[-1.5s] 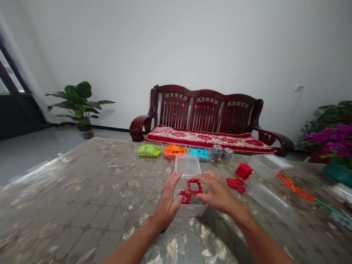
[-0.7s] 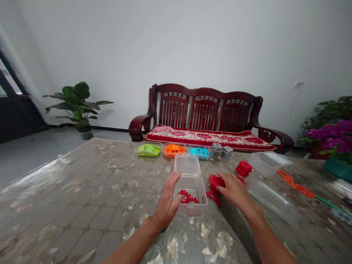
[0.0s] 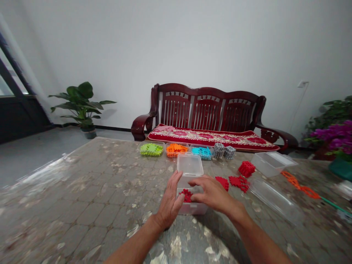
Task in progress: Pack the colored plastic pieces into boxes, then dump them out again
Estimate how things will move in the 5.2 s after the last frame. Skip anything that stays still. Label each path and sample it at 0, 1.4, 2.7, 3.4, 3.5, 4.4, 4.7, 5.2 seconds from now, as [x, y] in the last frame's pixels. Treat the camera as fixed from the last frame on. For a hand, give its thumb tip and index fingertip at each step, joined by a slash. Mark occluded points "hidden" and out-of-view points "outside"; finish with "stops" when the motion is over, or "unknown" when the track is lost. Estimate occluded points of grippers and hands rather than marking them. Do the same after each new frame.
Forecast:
red square plastic piece: [222, 182] [195, 193] hidden hidden hidden hidden hidden hidden
red square plastic piece: hidden hidden hidden [220, 184] [220, 185] [195, 194] hidden hidden
right hand: [192, 195]/[187, 184] [206, 190]/[191, 186] [199, 194]/[186, 182] [222, 190]/[218, 175] [223, 191]/[218, 175] unknown

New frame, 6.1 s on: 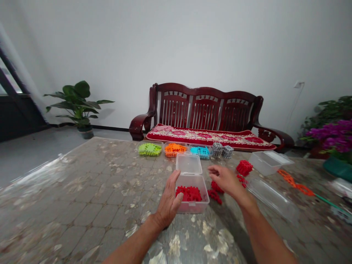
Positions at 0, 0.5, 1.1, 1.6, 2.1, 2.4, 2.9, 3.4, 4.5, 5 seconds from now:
red square window piece: [217, 186] [217, 184] [196, 184] [194, 192] hidden hidden hidden hidden hidden hidden
red triangular plastic piece: [215, 196] [215, 196] [215, 196] [215, 196] [215, 196] [215, 196] [213, 195] [216, 206] [196, 188] [190, 191]
right hand: [210, 178]/[205, 172] [222, 190]/[215, 180] [200, 192]/[191, 178] [210, 183]/[202, 178] [241, 186]/[231, 173] [236, 185]/[226, 174] [215, 200]/[205, 193] [224, 207]/[208, 204] [204, 191]/[196, 188] [197, 187]/[194, 189]

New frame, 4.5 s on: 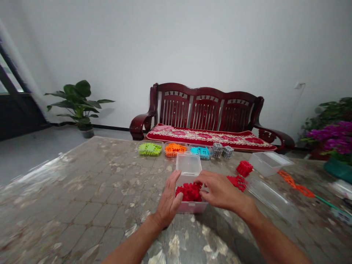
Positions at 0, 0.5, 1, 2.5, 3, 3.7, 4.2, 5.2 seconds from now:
red triangular plastic piece: [240, 181] [240, 181] [240, 181] [239, 183] [201, 184] [194, 194] [190, 194] [189, 193]
right hand: [204, 190]/[196, 188] [197, 186]/[193, 189] [211, 177]/[205, 176] [242, 182]/[238, 180] [202, 180]/[197, 181] [201, 196]/[185, 200] [195, 196]/[189, 197] [192, 195]/[190, 195]

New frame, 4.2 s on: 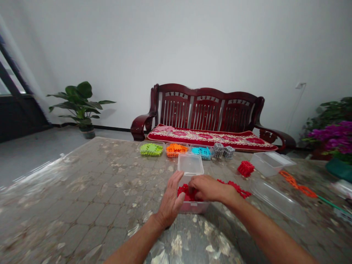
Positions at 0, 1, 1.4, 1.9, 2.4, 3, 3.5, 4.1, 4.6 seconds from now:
red square plastic piece: [234, 186] [234, 186] [234, 186] [234, 186] [234, 186] [234, 186] [230, 194] [202, 185] [191, 191]
right hand: [197, 196]/[191, 197] [194, 195]/[192, 195] [196, 184]/[189, 182] [195, 196]/[189, 200] [229, 182]/[224, 174] [237, 180]/[230, 168] [232, 201]/[222, 186] [202, 191]/[193, 171] [191, 192]/[189, 192]

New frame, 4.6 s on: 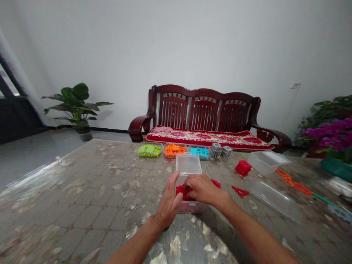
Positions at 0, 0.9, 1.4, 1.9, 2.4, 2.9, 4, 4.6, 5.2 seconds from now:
red square frame piece: [216, 183] [214, 183] [198, 181] [194, 191] hidden hidden hidden hidden hidden
red square plastic piece: hidden hidden hidden hidden [215, 184] [195, 185] [196, 190] hidden hidden
red triangular plastic piece: [240, 191] [240, 191] [240, 191] [240, 191] [240, 191] [240, 191] [239, 190] [230, 192] [225, 194]
right hand: [189, 192]/[187, 192] [215, 191]/[212, 182] [202, 189]/[193, 174] [198, 188]/[191, 192] [216, 190]/[212, 183] [201, 191]/[192, 176] [243, 196]/[235, 188] [234, 196]/[228, 193] [237, 171]/[237, 164]

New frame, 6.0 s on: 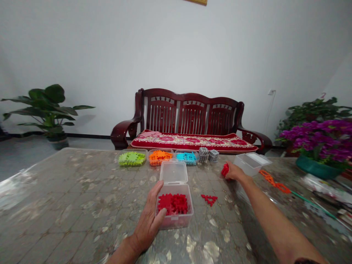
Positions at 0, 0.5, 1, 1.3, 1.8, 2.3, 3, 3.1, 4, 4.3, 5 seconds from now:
stack of red plastic pieces: [225, 171] [212, 194] [215, 208] [206, 214] stops
red square window piece: hidden hidden hidden [218, 196] [184, 199] [182, 206] hidden hidden hidden hidden hidden
red square plastic piece: hidden hidden hidden hidden hidden [218, 201] [208, 190] [194, 193] [182, 205] hidden hidden
red square plastic piece: hidden hidden hidden hidden hidden hidden hidden hidden [218, 199] [218, 195] [181, 204]
right hand: [227, 177]/[223, 162] [216, 199]/[207, 177] [224, 208]/[214, 181] [224, 205]/[217, 184] [189, 211]/[177, 189] [208, 188]/[200, 180] [210, 198]/[204, 181] [198, 201]/[190, 183] [221, 206]/[215, 189] [218, 201]/[214, 185] [181, 198]/[176, 190]

